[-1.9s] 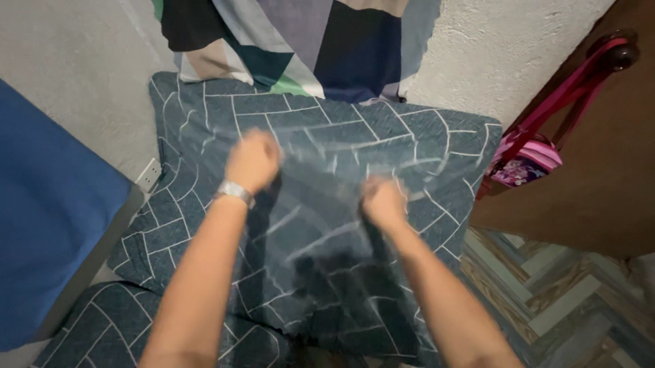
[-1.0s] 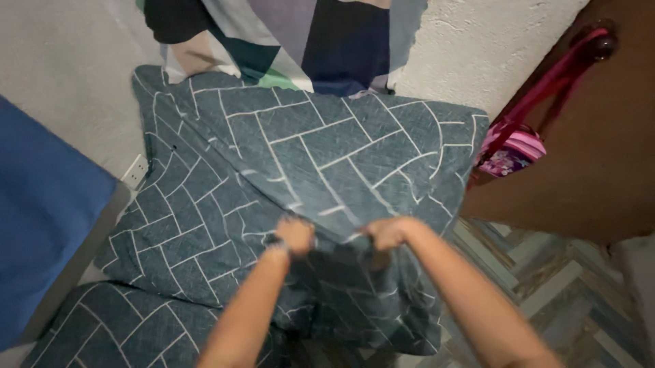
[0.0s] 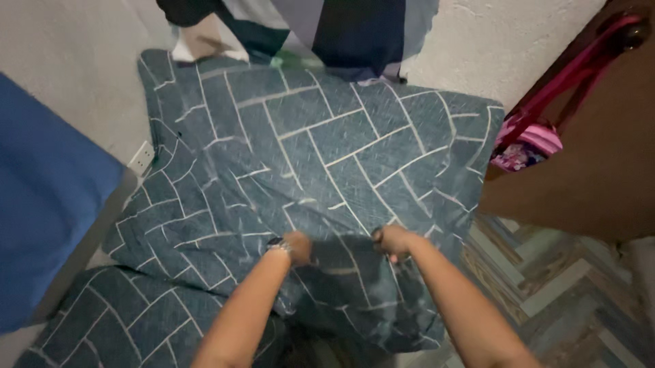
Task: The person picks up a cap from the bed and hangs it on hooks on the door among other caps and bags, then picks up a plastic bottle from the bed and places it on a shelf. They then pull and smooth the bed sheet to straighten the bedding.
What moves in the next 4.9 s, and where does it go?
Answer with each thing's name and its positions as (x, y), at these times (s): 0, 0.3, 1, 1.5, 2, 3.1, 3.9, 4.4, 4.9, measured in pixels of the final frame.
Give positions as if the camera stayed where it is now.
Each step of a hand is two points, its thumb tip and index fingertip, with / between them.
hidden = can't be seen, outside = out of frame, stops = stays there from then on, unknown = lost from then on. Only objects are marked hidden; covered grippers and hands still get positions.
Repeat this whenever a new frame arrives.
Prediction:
blue-gray cover with white brick pattern: (307, 199) (311, 195) (310, 193) (318, 190) (309, 183) (344, 191) (338, 202) (338, 200) (348, 193)
left hand: (313, 259)/(309, 251) (306, 181)/(305, 184) (323, 188)/(318, 188) (322, 184)/(316, 185) (341, 187)/(335, 181) (423, 249)/(399, 228) (429, 216)/(420, 209) (404, 220)/(399, 215) (419, 194)/(419, 191)
right hand: (371, 250)/(373, 251) (370, 198)/(375, 183) (436, 220)/(437, 220) (418, 241)/(417, 240) (439, 251)/(438, 253) (432, 220)/(446, 215) (451, 207)/(449, 202) (434, 207)/(433, 204) (428, 203)/(429, 198)

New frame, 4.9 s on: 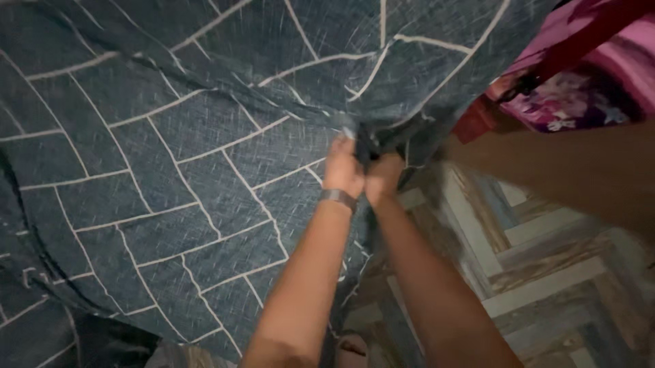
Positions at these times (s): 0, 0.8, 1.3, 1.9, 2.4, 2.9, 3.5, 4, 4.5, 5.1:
blue-gray cover with white brick pattern: (205, 112) (208, 109) (199, 115) (201, 118) (233, 112) (202, 145) (194, 140) (155, 125) (111, 88) (147, 113)
left hand: (348, 128)/(351, 121) (381, 165)/(376, 159) (295, 170)/(267, 143) (252, 112)/(251, 114) (334, 137)/(296, 105) (296, 217)/(260, 173) (163, 243)/(137, 229) (125, 236)/(122, 232) (122, 93)/(124, 92) (216, 179)/(166, 146)
right hand: (359, 146)/(365, 136) (360, 177)/(366, 168) (363, 187)/(360, 165) (355, 179)/(365, 163) (352, 171)/(363, 174) (332, 194)/(348, 171) (253, 223)/(247, 187) (171, 189)/(165, 154) (141, 88)/(148, 91) (186, 159)/(174, 127)

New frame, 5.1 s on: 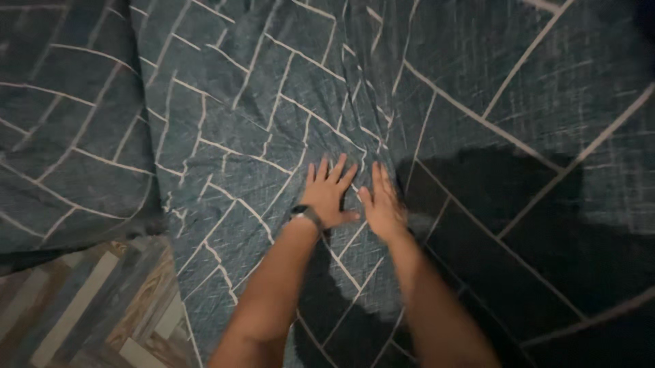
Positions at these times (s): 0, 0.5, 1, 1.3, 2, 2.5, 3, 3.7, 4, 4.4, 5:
blue-gray cover with white brick pattern: (374, 133) (368, 123) (366, 112) (357, 108) (355, 127) (353, 153) (365, 122) (353, 102) (351, 105) (352, 99) (345, 57)
left hand: (356, 218)/(356, 162) (361, 185)/(380, 141) (333, 169)/(337, 138) (247, 165)/(237, 136) (239, 147)/(239, 124) (215, 126)/(215, 110) (263, 72)/(261, 40) outside (316, 6)/outside (349, 55)/(347, 13) outside
right hand: (358, 187)/(375, 157) (372, 151)/(383, 132) (358, 155)/(376, 135) (325, 211)/(351, 177) (288, 211)/(330, 180) (290, 213)/(332, 182) (318, 152)/(355, 127) (358, 83)/(365, 79) (333, 87)/(348, 85) (340, 87)/(353, 104) outside

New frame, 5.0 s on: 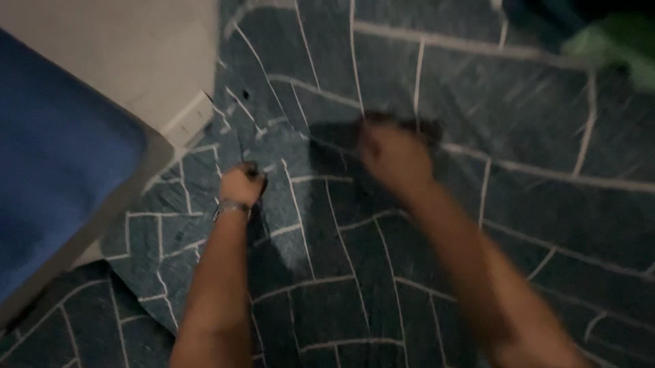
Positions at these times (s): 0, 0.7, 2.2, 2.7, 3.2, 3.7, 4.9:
blue-gray cover with white brick pattern: (379, 194) (369, 157) (355, 127) (363, 140) (361, 150) (381, 193) (437, 217)
left hand: (269, 175)/(259, 166) (251, 135)/(236, 132) (279, 132)/(250, 108) (274, 123)/(261, 107) (311, 143)/(277, 112) (337, 195)/(315, 161) (421, 242)/(379, 199)
right hand: (362, 151)/(366, 142) (319, 36)/outside (287, 18)/outside (289, 19)/outside (286, 15)/outside (318, 38)/outside (392, 96)/(441, 18)

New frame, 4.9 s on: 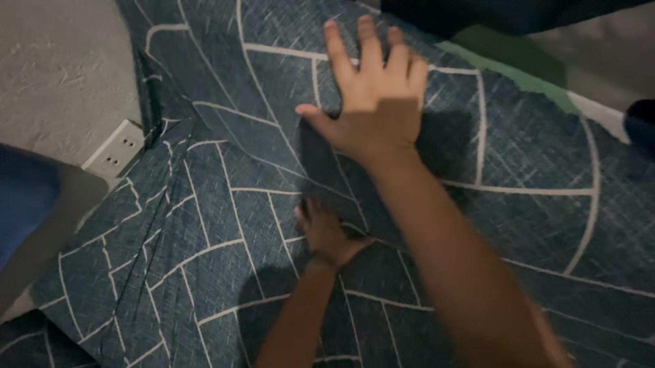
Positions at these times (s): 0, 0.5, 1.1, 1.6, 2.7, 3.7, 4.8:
blue-gray cover with white brick pattern: (358, 225) (294, 242) (201, 238) (193, 257) outside hidden hidden
blue-gray cover with white brick pattern: (36, 346) (36, 346) (36, 346) (36, 346) (36, 346) outside hidden
left hand: (374, 243)/(331, 204) (265, 237)/(256, 216) (95, 298)/(84, 294) (62, 267)/(52, 268) (185, 323)/(137, 316) outside outside
right hand: (305, 104)/(332, 22) (334, 102)/(361, 25) (293, 56)/(322, 18) (222, 156)/(219, 113) (220, 280)/(223, 238) outside outside

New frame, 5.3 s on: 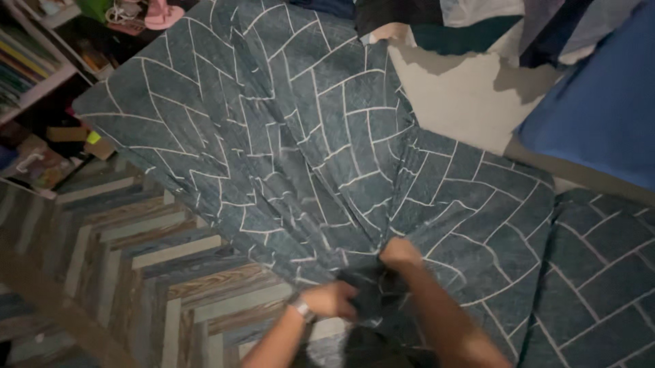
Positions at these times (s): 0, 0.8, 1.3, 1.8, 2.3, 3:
blue-gray cover with white brick pattern: (307, 174) (322, 158) (316, 166) (317, 171) (317, 164) (354, 188)
left hand: (354, 313)/(348, 303) (351, 158)/(354, 150) (324, 175)/(336, 157) (321, 203)/(318, 200) (276, 114)/(274, 115) (404, 129)/(380, 99)
right hand: (378, 252)/(388, 247) (452, 179)/(453, 172) (437, 156)/(443, 145) (393, 217)/(399, 214) (432, 222)/(441, 211) (486, 327)/(495, 319)

